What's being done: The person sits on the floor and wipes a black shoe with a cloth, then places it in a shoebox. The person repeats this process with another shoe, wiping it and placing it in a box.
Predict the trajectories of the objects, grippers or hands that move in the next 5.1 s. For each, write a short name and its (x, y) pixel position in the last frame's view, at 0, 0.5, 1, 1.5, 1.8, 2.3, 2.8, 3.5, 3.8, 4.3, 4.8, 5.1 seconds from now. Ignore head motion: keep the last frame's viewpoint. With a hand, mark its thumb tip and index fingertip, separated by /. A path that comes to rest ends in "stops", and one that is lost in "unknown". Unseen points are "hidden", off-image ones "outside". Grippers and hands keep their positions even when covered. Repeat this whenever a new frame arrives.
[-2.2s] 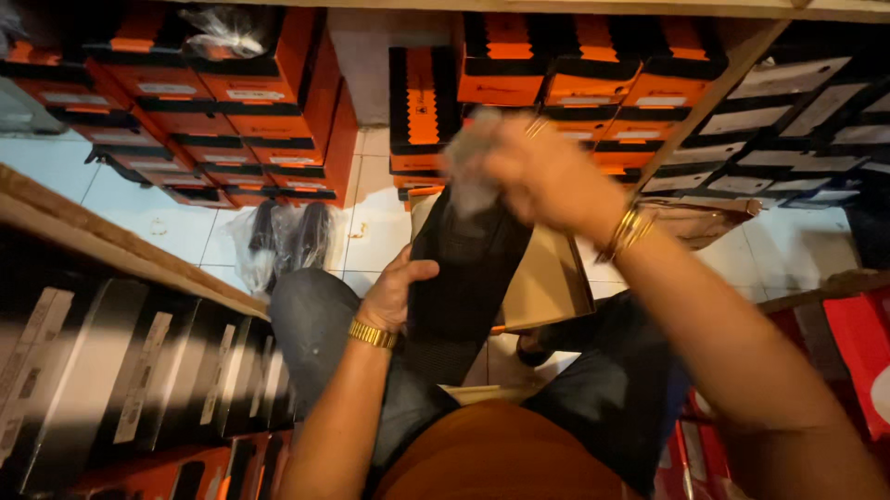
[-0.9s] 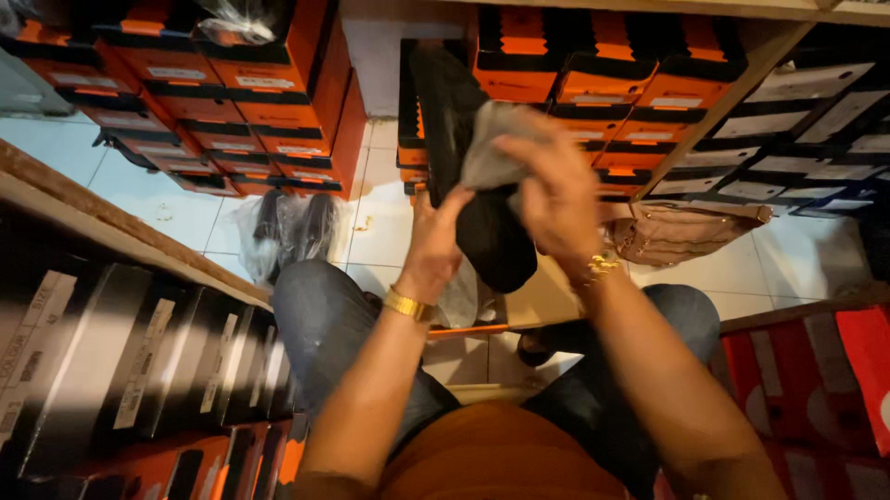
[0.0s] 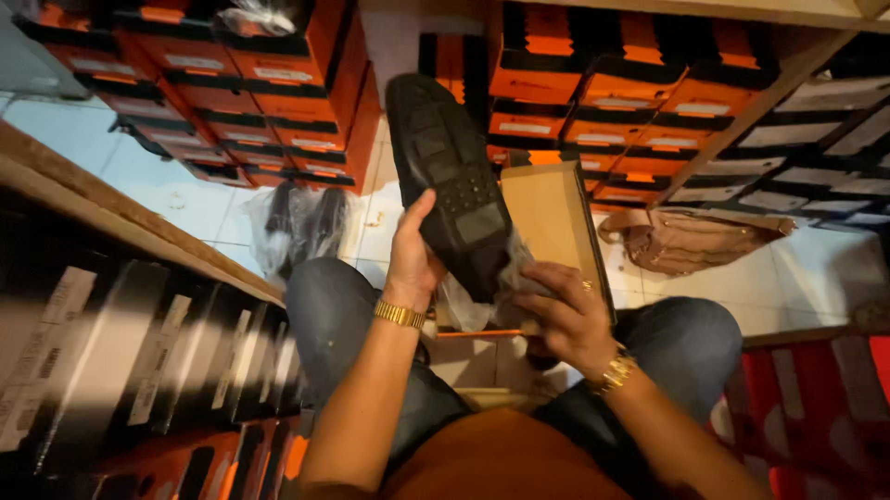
black loafer shoe: (449, 185) (472, 215) (463, 228) (446, 205) (458, 209) (464, 234) (527, 272) (527, 248) (453, 197) (545, 195) (565, 281) (565, 281)
grey wiping cloth: (516, 278) (513, 131) (543, 205) (520, 306) (512, 265) (496, 277) (579, 180) (570, 300) (608, 264) (631, 266) (607, 262) (585, 260)
left hand: (433, 194)/(441, 189) (435, 232)/(463, 217) (444, 225)/(471, 221) (422, 201)/(448, 194) (435, 197)/(460, 187) (460, 232)/(461, 230) (517, 313)/(507, 301) (502, 320)/(481, 309) (470, 259)/(448, 269) (587, 249)/(557, 263) (570, 255)/(548, 233) (551, 245)/(544, 240)
right hand: (557, 338)/(527, 300) (546, 189)/(511, 150) (581, 234)/(545, 211) (538, 339)/(510, 327) (520, 313)/(500, 313) (519, 292)/(492, 297) (598, 177)/(569, 169) (602, 225)/(578, 224) (639, 229)/(620, 233) (669, 243)/(654, 238) (650, 246)/(627, 235) (638, 241)/(615, 241)

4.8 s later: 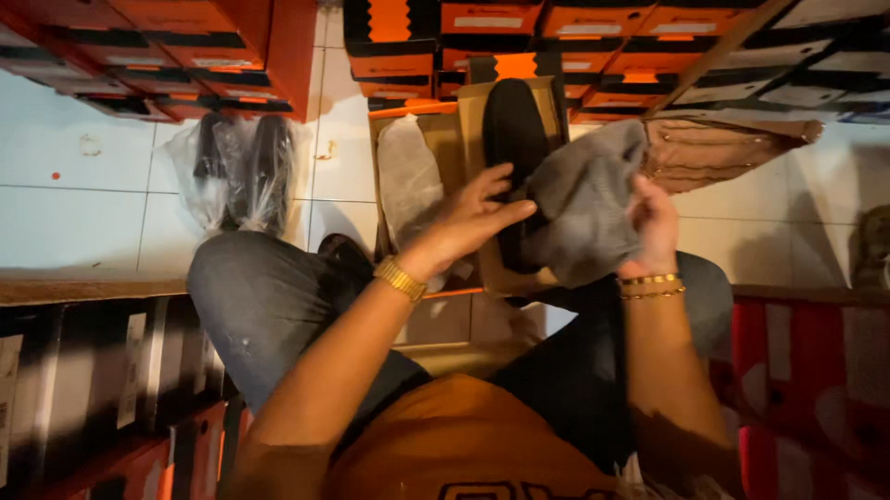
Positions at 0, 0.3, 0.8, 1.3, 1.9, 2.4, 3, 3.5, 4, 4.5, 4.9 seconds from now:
grey wiping cloth: (587, 204) (554, 219) (502, 217) (453, 225) (504, 165) (461, 205) (454, 309) (361, 185) (308, 266) (414, 215) (442, 219)
left hand: (534, 213)/(512, 177) (508, 206)/(502, 195) (492, 222)/(479, 177) (453, 184)/(455, 158) (475, 295)/(482, 201) (454, 199)/(451, 176) (468, 267)/(470, 190) (338, 166)/(320, 117) (344, 307)/(321, 158) (248, 233)/(326, 201) (404, 188)/(466, 216)
right hand: (640, 186)/(614, 169) (622, 187)/(594, 187) (567, 175)/(543, 174) (601, 169)/(525, 116) (527, 66)/(507, 26) (514, 198)/(508, 190) (473, 251)/(447, 221) (428, 199)/(429, 132) (371, 212)/(393, 220) (513, 90)/(521, 138) (420, 273)/(437, 225)

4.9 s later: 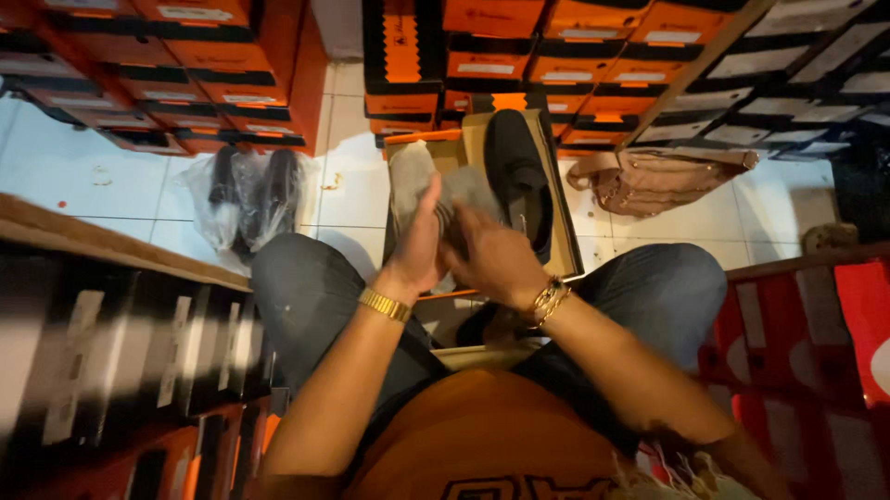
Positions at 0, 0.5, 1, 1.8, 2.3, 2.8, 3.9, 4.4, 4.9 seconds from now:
grey wiping cloth: (466, 206) (592, 190) (632, 186) (642, 56) (602, 74) (553, 95) stops
black loafer shoe: hidden hidden hidden hidden (442, 182) (487, 214) (505, 226) (602, 197) (561, 152)
white translucent shoe bag: (412, 183) (412, 183) (421, 196) (384, 165) (440, 182) (492, 209) (502, 226) (433, 204) (444, 213)
left hand: (434, 181)/(485, 204) (469, 197)/(438, 197) (454, 256)/(406, 250) (400, 221)/(367, 209) (418, 272)/(414, 233) (412, 303)/(413, 243) (423, 243)/(442, 218) (334, 236)/(316, 203) (492, 189)/(487, 184)
right hand: (443, 257)/(456, 219) (613, 195)/(612, 198) (669, 174)/(644, 160) (631, 91)/(646, 53) (536, 108)/(521, 99) (698, 120)/(672, 103) (616, 233)/(612, 177) (640, 196)/(654, 174) (571, 221)/(626, 195)

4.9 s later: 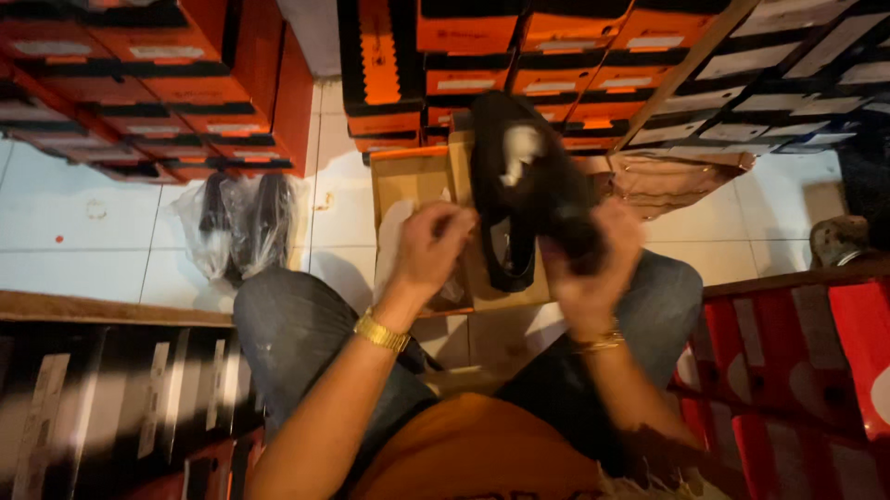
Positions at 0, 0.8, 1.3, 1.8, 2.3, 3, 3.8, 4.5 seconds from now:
grey wiping cloth: (519, 123) (518, 117) (555, 57) (449, 301) (431, 307) (531, 215) (522, 238) (496, 276)
black loafer shoe: (535, 181) (389, 181) (419, 186) (378, 158) (351, 94) (461, 97) (443, 155) (410, 139)
left hand: (467, 222)/(463, 215) (397, 228)/(395, 217) (428, 230)/(428, 234) (393, 213)/(394, 213) (382, 177)/(383, 171) (491, 157)/(476, 126) (495, 185)/(467, 148) (446, 191)/(435, 146)
right hand: (551, 249)/(604, 222) (522, 151)/(529, 91) (570, 80)/(571, 60) (467, 317)/(446, 266) (484, 291)/(432, 279) (543, 202)/(549, 162) (561, 258)/(527, 215) (546, 332)/(484, 233)

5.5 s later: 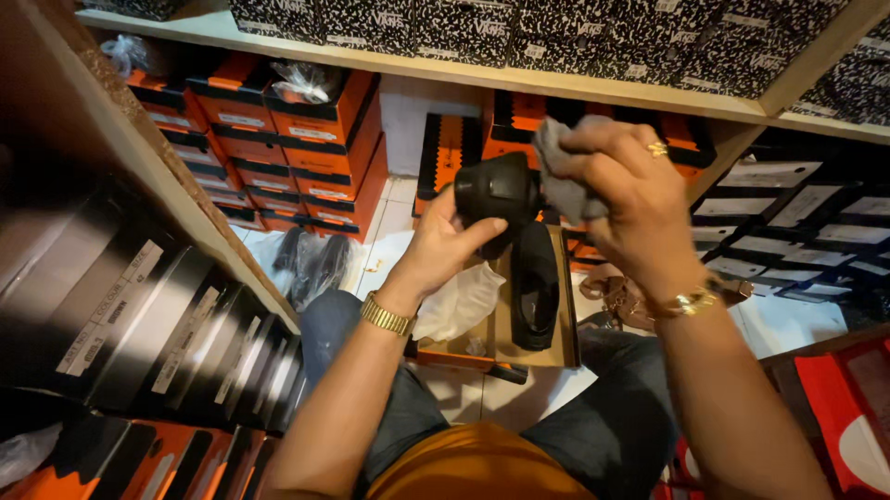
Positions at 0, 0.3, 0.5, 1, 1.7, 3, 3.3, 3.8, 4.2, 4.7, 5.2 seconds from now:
grey wiping cloth: (567, 174) (518, 251) (557, 280) (549, 290) (543, 299) (493, 256) (492, 252) (506, 249) (571, 257) (491, 182) (493, 357)
black loafer shoe: (496, 197) (464, 168) (449, 185) (450, 235) (439, 265) (423, 258) (407, 247) (409, 247) (438, 257) (487, 319) (429, 260)
left hand: (506, 231)/(497, 201) (466, 181)/(453, 147) (431, 172)/(422, 143) (479, 273)/(470, 238) (473, 329)/(481, 312) (480, 302)/(478, 289) (460, 274)/(452, 256) (452, 277)/(443, 253) (424, 275)/(412, 248) (454, 295)/(470, 257) (400, 255)/(415, 226)
right hand: (589, 210)/(556, 184) (539, 315)/(512, 262) (571, 286)/(567, 270) (550, 288)/(544, 281) (551, 301)/(547, 284) (484, 290)/(487, 255) (502, 281)/(488, 256) (505, 277)/(502, 257) (575, 276)/(577, 255) (521, 231)/(492, 196) (518, 402)/(488, 387)

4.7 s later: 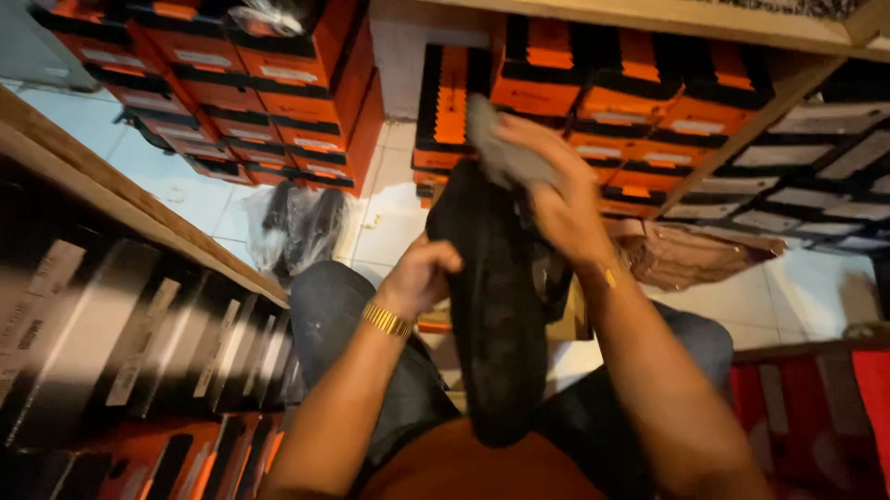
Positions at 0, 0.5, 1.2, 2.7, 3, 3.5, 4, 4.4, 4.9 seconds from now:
grey wiping cloth: (503, 146) (500, 358) (492, 276) hidden (567, 175) stops
black loafer shoe: (494, 299) (429, 231) (390, 216) (641, 173) (719, 210) (539, 310) (529, 324) (527, 323) (527, 343)
white translucent shoe bag: (471, 273) (471, 273) (471, 273) (471, 273) (471, 273) (458, 207) (472, 207) (462, 213) (477, 247)
left hand: (457, 271)/(476, 227) (395, 226)/(412, 191) (364, 228)/(368, 194) (566, 210)/(588, 213) (527, 216)/(504, 236) (508, 188)/(509, 201) (532, 249)/(540, 241) (532, 258)/(534, 256) (554, 290)/(556, 285)
right hand: (538, 205)/(504, 163) (529, 416)/(494, 389) (544, 371)/(482, 292) (572, 313)/(581, 260) (672, 299)/(693, 271) (590, 373)/(587, 310) (577, 351)/(571, 313) (567, 344)/(556, 314) (551, 350)/(541, 338)

